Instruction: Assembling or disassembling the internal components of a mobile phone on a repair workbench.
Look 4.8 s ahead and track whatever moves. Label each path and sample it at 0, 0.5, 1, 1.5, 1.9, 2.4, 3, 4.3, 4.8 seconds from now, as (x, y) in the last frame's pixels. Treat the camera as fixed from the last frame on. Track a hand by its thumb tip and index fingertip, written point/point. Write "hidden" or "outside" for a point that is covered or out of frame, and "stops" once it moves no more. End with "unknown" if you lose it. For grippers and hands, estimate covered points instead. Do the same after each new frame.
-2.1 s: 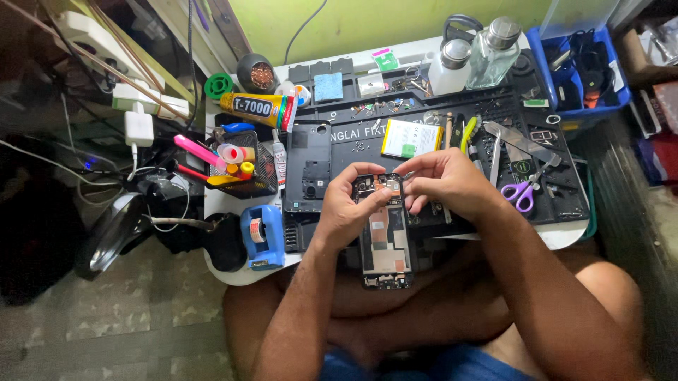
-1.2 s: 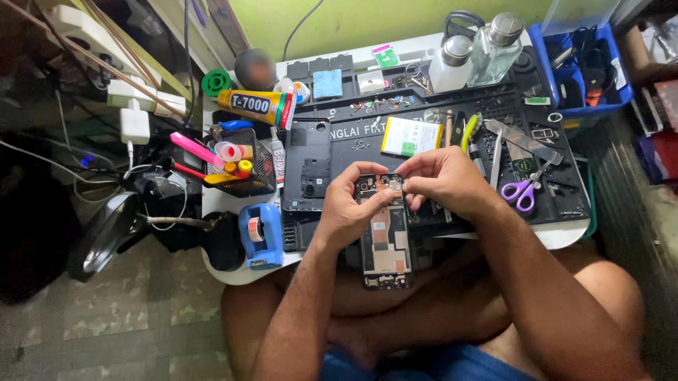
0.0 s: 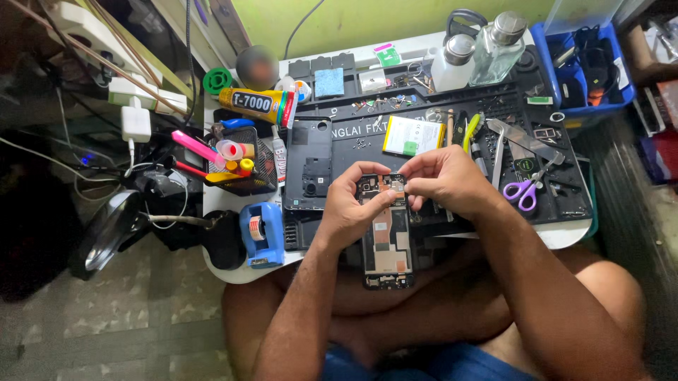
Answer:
left hand: (393, 191)/(386, 169) (387, 190)/(382, 171) (393, 190)/(386, 181) stops

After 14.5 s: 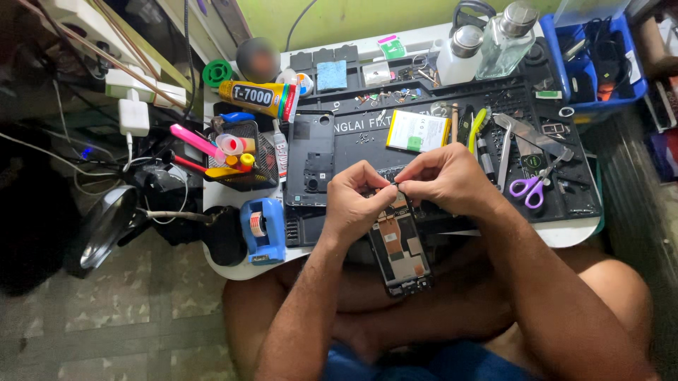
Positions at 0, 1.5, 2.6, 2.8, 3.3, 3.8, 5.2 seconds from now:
opened smartphone chassis with exposed internals: (395, 240) (393, 242) (395, 243) (395, 244) (394, 244) (391, 246) (432, 218)
left hand: (396, 189)/(387, 183) (398, 189)/(390, 185) (394, 188)/(387, 182) (393, 187)/(388, 181) (396, 187)/(387, 183) (397, 189)/(389, 185) (372, 176)/(373, 178)

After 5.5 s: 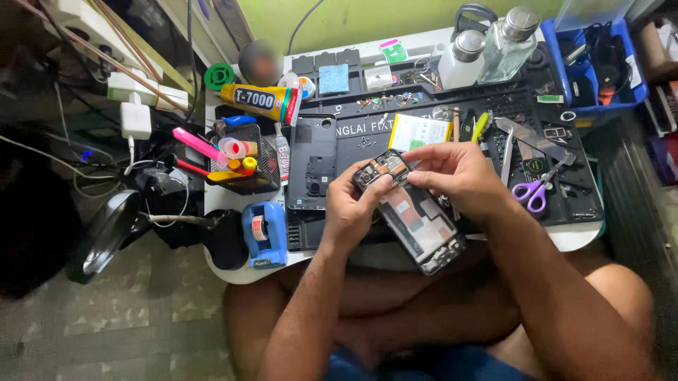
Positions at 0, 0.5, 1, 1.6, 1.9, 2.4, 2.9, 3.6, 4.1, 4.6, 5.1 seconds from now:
opened smartphone chassis with exposed internals: (409, 212) (397, 234) (398, 237) (397, 240) (397, 240) (397, 241) (397, 235) (400, 235) (401, 235) (415, 240) (419, 247)
left hand: (386, 177)/(386, 163) (397, 194)/(395, 181) (398, 196)/(398, 183) (402, 198)/(401, 187) (401, 201)/(399, 190) (402, 203)/(400, 194) (399, 199)/(397, 189) (400, 199)/(398, 186) (396, 200)/(394, 187) (393, 194)/(395, 186) (393, 195)/(395, 188)
right hand: (408, 179)/(402, 160) (414, 178)/(406, 173) (412, 182)/(407, 177) (414, 188)/(411, 183) (414, 190)/(411, 185) (414, 191)/(411, 186) (414, 190)/(408, 176) (414, 190)/(410, 188) (413, 191)/(403, 176) (411, 198)/(402, 185) (406, 202)/(397, 191)

